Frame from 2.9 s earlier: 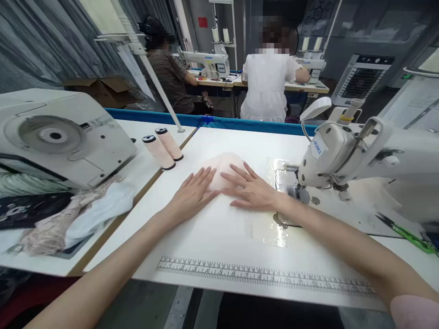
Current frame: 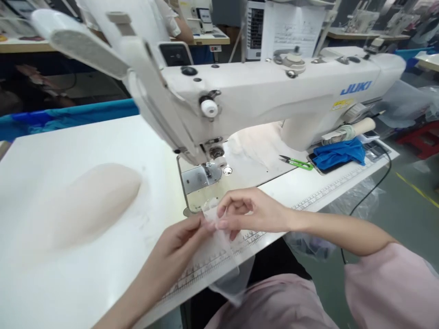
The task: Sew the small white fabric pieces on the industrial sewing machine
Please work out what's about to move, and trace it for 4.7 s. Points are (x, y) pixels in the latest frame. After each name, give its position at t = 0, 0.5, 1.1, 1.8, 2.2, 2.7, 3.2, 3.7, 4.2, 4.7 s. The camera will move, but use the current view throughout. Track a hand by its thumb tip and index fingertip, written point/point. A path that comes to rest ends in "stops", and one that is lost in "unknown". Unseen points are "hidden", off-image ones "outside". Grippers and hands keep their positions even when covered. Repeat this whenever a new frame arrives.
small sheer white fabric piece: (223, 245) (209, 228) (208, 212) (209, 210) (208, 210) (207, 210) (207, 211) (204, 212) (204, 217) (206, 219)
left hand: (217, 222)/(213, 240) (211, 208)/(199, 213) (200, 198)/(200, 200) (200, 199)/(199, 201) (202, 200)/(200, 202) (201, 199)/(199, 202) (201, 200)/(199, 203) (204, 202)/(198, 199) (203, 203)/(200, 199) (202, 206)/(206, 206)
right hand: (218, 236)/(223, 225) (205, 208)/(213, 210) (210, 195)/(210, 196) (212, 196)/(208, 195) (210, 196)/(209, 193) (211, 196)/(208, 192) (212, 198)/(207, 195) (210, 196)/(208, 199) (214, 208)/(214, 208) (215, 209)/(217, 210)

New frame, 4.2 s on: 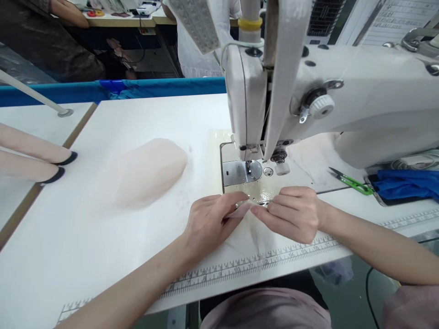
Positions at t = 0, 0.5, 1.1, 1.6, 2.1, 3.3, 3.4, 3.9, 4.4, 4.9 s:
small sheer white fabric piece: (250, 221) (250, 223) (251, 223) (253, 204) (256, 196) (256, 191) (256, 191) (255, 186) (256, 191) (252, 180)
left hand: (248, 204)/(246, 198) (246, 207)/(250, 208) (249, 211)/(251, 214) (246, 198)/(248, 186) (248, 200)/(255, 188) (251, 196)/(254, 181) (251, 196)/(254, 181) (248, 192)/(254, 177) (239, 205)/(245, 213) (254, 186)/(236, 197)
right hand: (257, 212)/(257, 212) (259, 214)/(260, 215) (260, 214)/(262, 216) (255, 186)/(251, 189) (262, 176)/(260, 173) (259, 181)/(258, 173) (259, 181)/(258, 173) (263, 176)/(260, 174) (270, 195)/(271, 201) (264, 175)/(259, 180)

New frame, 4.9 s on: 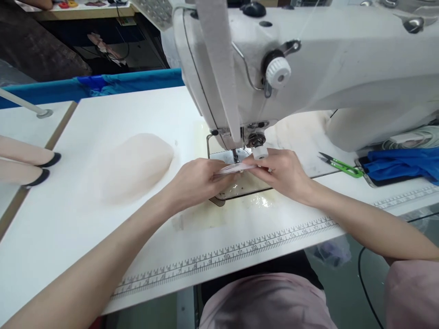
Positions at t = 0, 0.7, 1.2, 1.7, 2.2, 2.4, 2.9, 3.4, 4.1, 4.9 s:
small sheer white fabric piece: (237, 169) (243, 184) (239, 177) (237, 171) (233, 170) (237, 175) (239, 174) (238, 170) (237, 164) (235, 164)
left hand: (239, 175)/(221, 187) (234, 201)/(247, 190) (234, 197)/(245, 184) (232, 182)/(242, 168) (230, 174)/(240, 173) (235, 185)/(242, 178) (232, 195)/(245, 182) (232, 188)/(244, 177) (230, 182)/(242, 172) (229, 176)/(238, 167)
right hand: (248, 164)/(245, 169) (251, 183)/(252, 193) (247, 179)/(249, 187) (250, 165)/(247, 172) (244, 167)/(244, 170) (246, 173)/(245, 177) (249, 176)/(247, 182) (248, 171)/(246, 178) (252, 166)/(246, 174) (248, 162)/(246, 168)

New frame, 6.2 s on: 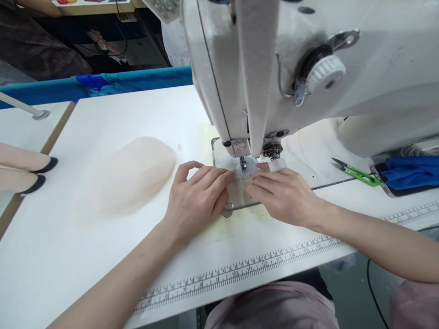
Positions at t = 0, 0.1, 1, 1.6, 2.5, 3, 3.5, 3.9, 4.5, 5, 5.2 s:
small sheer white fabric piece: (240, 181) (238, 179) (247, 178) (248, 177) (246, 185) (246, 182) (246, 181) (244, 178) (244, 176) (242, 173) (242, 171)
left hand: (223, 183)/(236, 176) (225, 185)/(239, 177) (241, 196)/(250, 178) (241, 194)/(250, 177) (242, 200)/(248, 187) (240, 204)/(246, 187) (240, 199)/(246, 183) (239, 200)/(247, 186) (239, 199)/(250, 185) (243, 202)/(246, 184) (243, 201)/(244, 184)
right hand: (259, 185)/(252, 193) (256, 187)/(247, 192) (265, 177)/(257, 178) (265, 177)/(254, 175) (262, 187)/(256, 193) (260, 189)/(258, 198) (261, 186)/(256, 194) (260, 187)/(252, 189) (259, 185)/(251, 185) (261, 188)/(250, 184) (262, 188)/(250, 184)

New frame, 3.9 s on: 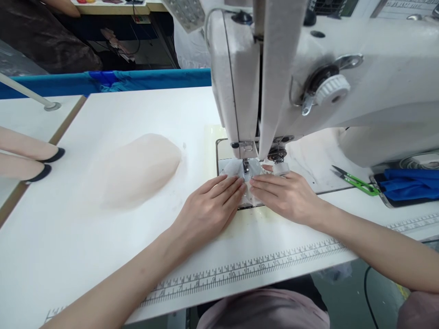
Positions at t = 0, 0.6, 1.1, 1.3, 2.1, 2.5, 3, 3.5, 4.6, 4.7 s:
small sheer white fabric piece: (246, 180) (246, 178) (244, 175) (244, 173) (244, 168) (245, 168) (245, 172) (245, 197) (236, 202) (234, 202)
left hand: (239, 201)/(248, 188) (240, 200)/(251, 187) (243, 203)/(248, 186) (243, 203)/(246, 185) (245, 195)/(247, 174) (244, 188)/(243, 168) (242, 192)/(237, 174) (236, 194)/(233, 193) (242, 203)/(239, 195) (242, 202)/(239, 196)
right hand: (261, 189)/(253, 191) (260, 188)/(252, 188) (262, 191)/(251, 186) (263, 191)/(252, 186) (264, 180)/(250, 175) (265, 178)/(254, 174) (273, 172)/(259, 168) (251, 194)/(253, 187) (256, 204)/(249, 196) (248, 211)/(244, 191)

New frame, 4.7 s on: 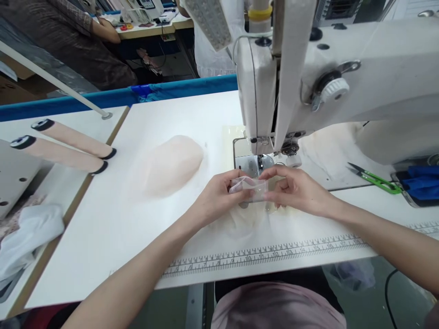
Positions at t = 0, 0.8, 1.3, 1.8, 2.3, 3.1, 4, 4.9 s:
small sheer white fabric piece: (250, 192) (256, 191) (254, 196) (256, 194) (258, 195) (258, 199) stops
left hand: (258, 192)/(254, 187) (256, 183)/(253, 186) (261, 184)/(259, 187) (256, 186)/(257, 188) (257, 186)/(257, 188) (254, 191)/(258, 193) stops
right hand: (263, 200)/(259, 183) (269, 184)/(273, 185) (265, 188)/(263, 183) (266, 186)/(264, 184) (266, 188)/(264, 185) (268, 187)/(266, 192) (268, 188)/(264, 190) (266, 188)/(263, 187)

